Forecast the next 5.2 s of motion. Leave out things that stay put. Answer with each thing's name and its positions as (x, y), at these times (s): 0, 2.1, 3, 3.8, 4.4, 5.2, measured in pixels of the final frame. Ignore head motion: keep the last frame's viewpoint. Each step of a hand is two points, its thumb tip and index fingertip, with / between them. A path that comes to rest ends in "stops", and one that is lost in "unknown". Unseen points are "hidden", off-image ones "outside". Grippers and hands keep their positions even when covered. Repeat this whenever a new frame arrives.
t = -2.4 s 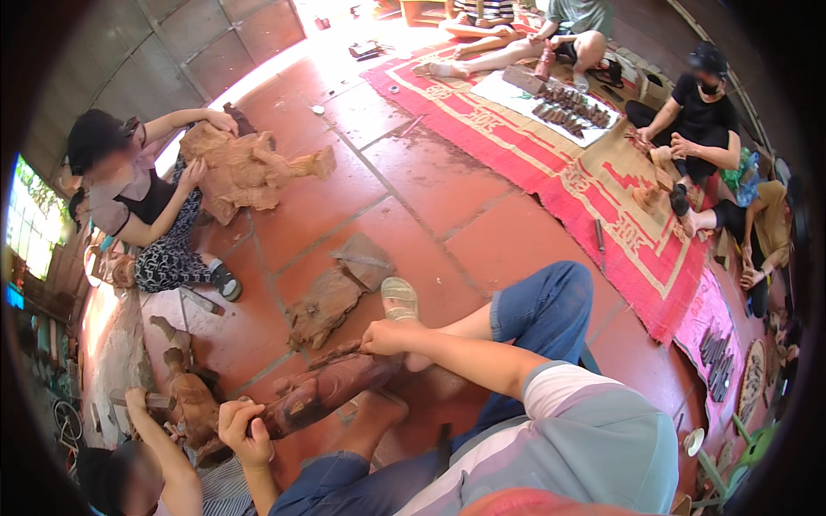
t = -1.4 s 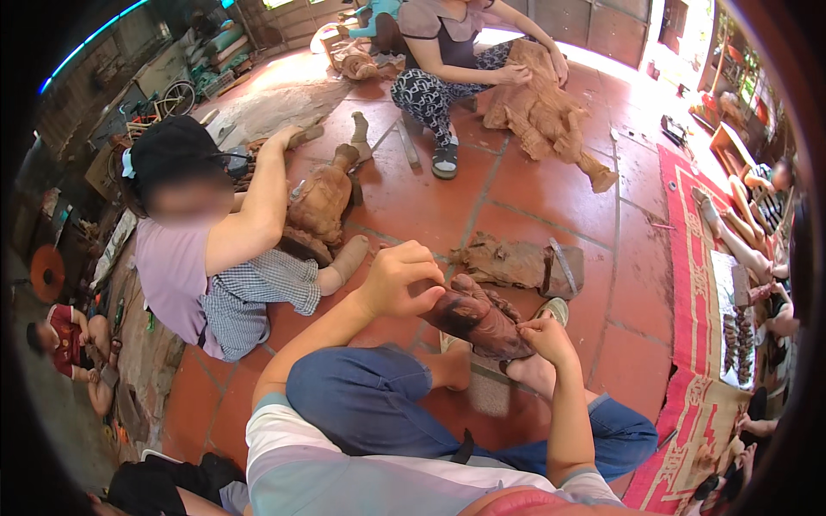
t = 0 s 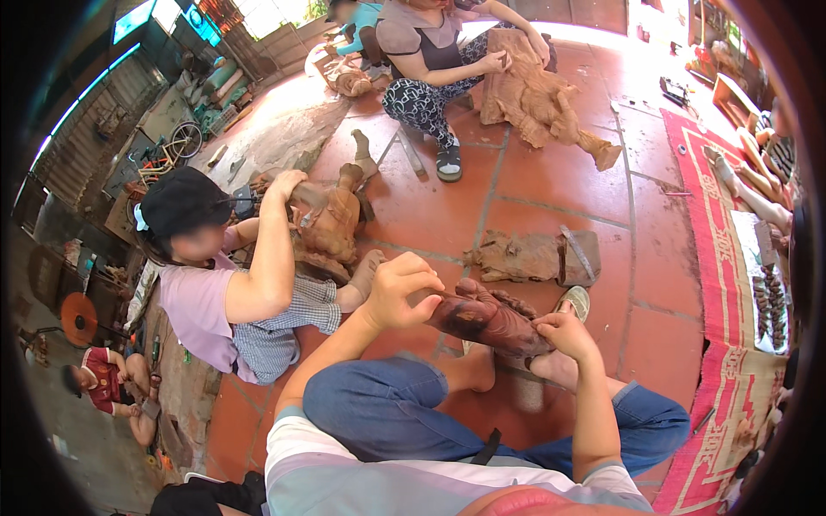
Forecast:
dark reddish carved wooden statue: (488, 322) (489, 315) (482, 314) (484, 313) (474, 311) (477, 300)
left hand: (437, 295)/(436, 286) (438, 290)/(438, 277) (422, 290)/(421, 277) (427, 286)/(424, 277) (431, 285)/(431, 275) (427, 231)/(415, 225)
right hand: (540, 326)/(538, 323) (536, 323)/(536, 321) (527, 321)/(523, 322) (530, 321)/(527, 324) (531, 324)/(527, 322) (513, 311)/(510, 307)

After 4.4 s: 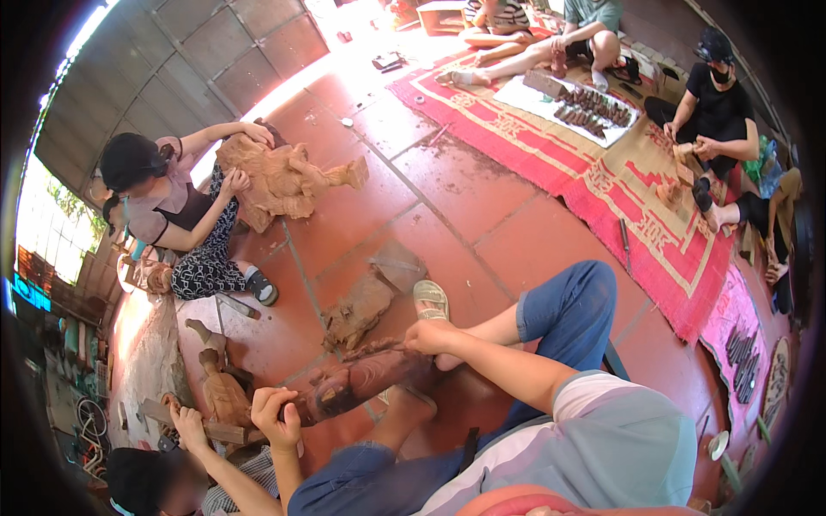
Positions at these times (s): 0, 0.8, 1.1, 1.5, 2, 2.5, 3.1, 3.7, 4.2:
dark reddish carved wooden statue: (352, 383) (352, 372) (341, 371) (356, 358) (353, 356) (348, 351) (339, 351) stops
left hand: (293, 401)/(293, 392) (265, 366)/(259, 367) (258, 366)/(260, 363) (260, 345)/(265, 342) (265, 344)/(267, 340) (257, 338)/(264, 334) (251, 338)/(251, 332) stops
right hand: (410, 346)/(407, 346) (391, 350)/(387, 349) (387, 348)/(384, 347) (397, 343)/(392, 340) (395, 342)/(393, 337) (405, 345)/(401, 337) stops

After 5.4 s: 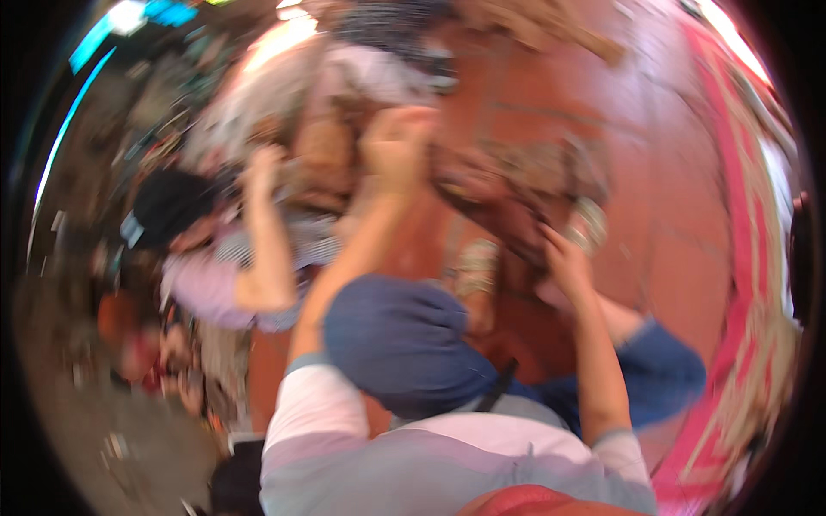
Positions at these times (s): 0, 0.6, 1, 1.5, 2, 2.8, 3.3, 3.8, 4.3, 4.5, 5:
left hand: (421, 123)/(424, 117) (438, 110)/(443, 106) (437, 115)/(441, 108) (436, 115)/(439, 112) (440, 117)/(444, 114) (436, 117)/(439, 114) (435, 120)/(437, 116) (432, 114)/(436, 112) (402, 115)/(408, 108) (398, 121)/(406, 113) (398, 126)/(402, 118)
right hand: (550, 247)/(548, 231) (563, 237)/(556, 229) (559, 242)/(554, 231) (562, 242)/(560, 237) (568, 247)/(565, 238) (569, 242)/(575, 243) (565, 241)/(567, 235) (563, 235)/(564, 233) (551, 236)/(554, 232) (547, 241)/(547, 238) (548, 245)/(546, 243)

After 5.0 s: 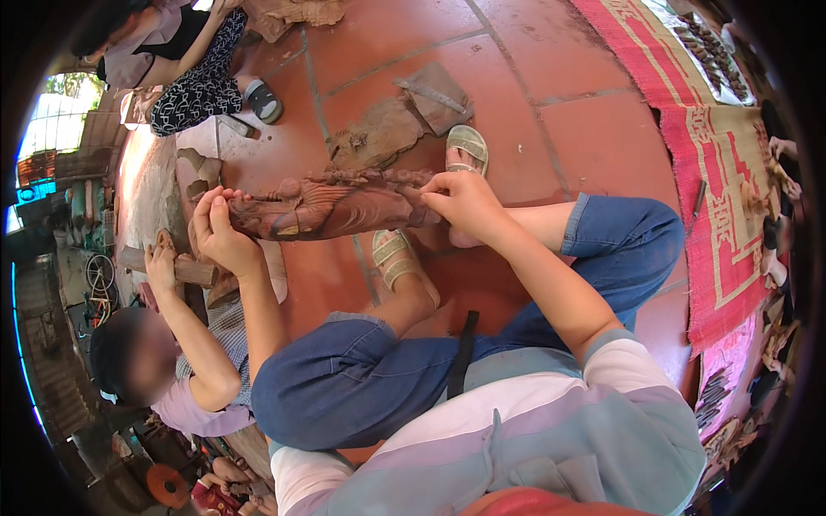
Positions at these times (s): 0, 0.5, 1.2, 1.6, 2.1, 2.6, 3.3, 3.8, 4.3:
dark reddish carved wooden statue: (333, 208) (336, 221) (336, 219) (340, 213) (343, 199) (343, 193) (339, 190) (338, 182) (339, 183)
thin metal scraper blade: (416, 191) (411, 193) (414, 195) (418, 191) (463, 209) hidden hidden hidden hidden
left hand: (218, 198)/(218, 188) (215, 223)/(213, 214) (215, 230)/(215, 221) (215, 211)/(215, 201) (214, 185)/(219, 174) (214, 174)/(220, 164) (214, 165)/(218, 154) (216, 150)/(222, 138) (221, 151)/(224, 138)
right hand: (425, 195)/(425, 193) (423, 195)/(421, 196) (431, 203)/(431, 193) (431, 200)/(431, 195) (482, 229)/(473, 215) (441, 236)/(434, 226) (420, 218)/(412, 185) (434, 222)/(421, 201) (449, 217)/(441, 189)

